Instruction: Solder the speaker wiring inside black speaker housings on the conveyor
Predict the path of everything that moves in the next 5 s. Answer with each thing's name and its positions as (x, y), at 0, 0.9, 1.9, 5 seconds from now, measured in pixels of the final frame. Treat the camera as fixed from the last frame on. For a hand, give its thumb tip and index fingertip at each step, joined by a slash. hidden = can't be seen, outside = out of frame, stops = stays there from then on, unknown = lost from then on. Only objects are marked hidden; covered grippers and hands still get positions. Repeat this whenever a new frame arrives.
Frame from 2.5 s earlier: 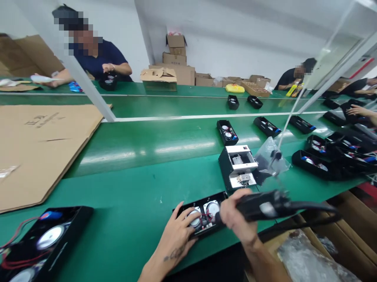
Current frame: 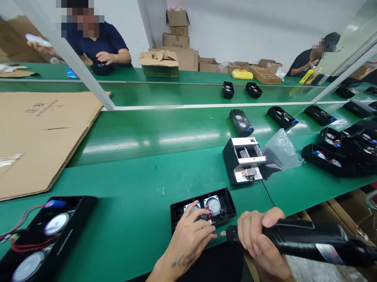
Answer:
black electric screwdriver: (295, 239) (314, 261) (266, 222) (260, 169)
black speaker housing: (203, 211) (204, 213) (203, 211) (193, 127)
left hand: (215, 231)/(217, 230) (218, 232)/(217, 234) (208, 224)/(211, 219) (209, 226)/(204, 199)
right hand: (263, 234)/(267, 229) (271, 247)/(276, 243) (239, 215)/(245, 212) unknown

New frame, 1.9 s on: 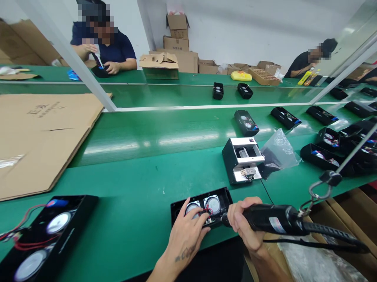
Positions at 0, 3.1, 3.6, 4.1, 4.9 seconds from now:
black electric screwdriver: (264, 219) (259, 168) stops
black speaker housing: (203, 209) (193, 127) stops
black speaker housing: (48, 238) hidden (181, 214) (208, 212) (208, 212)
left hand: (208, 223)/(211, 218) (209, 225)/(204, 199) (144, 228)/(155, 211) (190, 227)/(193, 232) (194, 213)/(195, 215)

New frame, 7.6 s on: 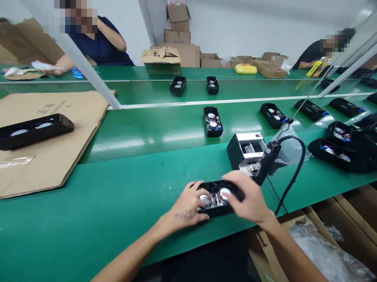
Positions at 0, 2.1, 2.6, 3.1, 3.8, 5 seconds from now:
black speaker housing: (217, 198) (216, 200) (217, 202) (211, 201) (210, 204) (208, 202)
left hand: (208, 218)/(206, 215) (214, 218)/(213, 213) (212, 214)/(217, 208) (208, 219)/(204, 216) (220, 218)/(218, 211) (217, 216)/(218, 213)

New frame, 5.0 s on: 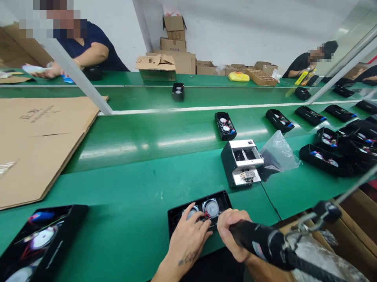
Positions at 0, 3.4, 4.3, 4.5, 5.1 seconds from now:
black speaker housing: (200, 214) (192, 135) stops
black speaker housing: (40, 243) (121, 270) (178, 243) (183, 234) (192, 225)
left hand: (210, 228)/(211, 224) (129, 250)/(133, 245) (181, 239)/(190, 235) (192, 244)/(193, 233) (189, 240)/(197, 232)

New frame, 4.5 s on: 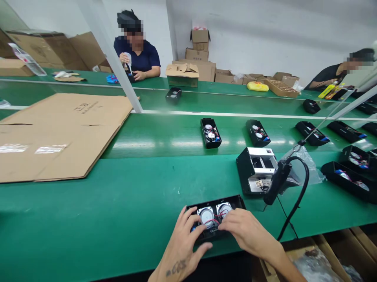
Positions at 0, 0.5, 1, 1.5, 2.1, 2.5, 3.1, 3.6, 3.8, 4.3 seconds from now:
black electric screwdriver: (277, 181) (277, 181) (277, 181) (277, 181) (277, 181) (277, 181) (277, 181) (277, 181) (280, 178) (312, 193)
black speaker housing: (215, 219) (217, 218) (217, 216) (221, 202) (216, 202) (218, 201) (219, 200) (222, 213) stops
left hand: (207, 239)/(209, 228) (203, 235)/(211, 229) (205, 236)/(211, 228) (207, 220)/(207, 214) (211, 215)/(202, 208) (213, 214)/(203, 208) (212, 215)/(203, 208) (210, 234)/(209, 228) (210, 234)/(208, 230) (213, 231)/(208, 228)
right hand: (227, 227)/(217, 233) (224, 238)/(215, 239) (222, 240)/(213, 238) (214, 213)/(209, 209) (215, 213)/(209, 201) (214, 211)/(208, 202) (215, 211)/(208, 203) (250, 198)/(254, 184) (271, 182)/(284, 174) (285, 183)/(292, 183)

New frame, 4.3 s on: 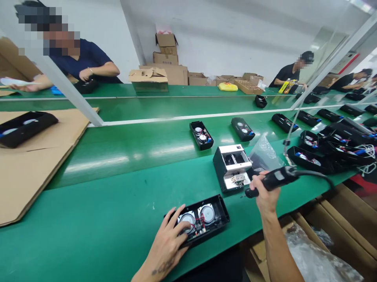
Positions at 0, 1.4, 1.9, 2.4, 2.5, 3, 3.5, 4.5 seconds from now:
black electric screwdriver: (273, 180) hidden (211, 245) (274, 191) (280, 174) (254, 173) (263, 216) (251, 217)
left hand: (194, 242)/(187, 240) (197, 237)/(198, 233) (196, 235)/(200, 230) (192, 238)/(190, 238) (191, 238)/(191, 236) (206, 232)/(205, 228) stops

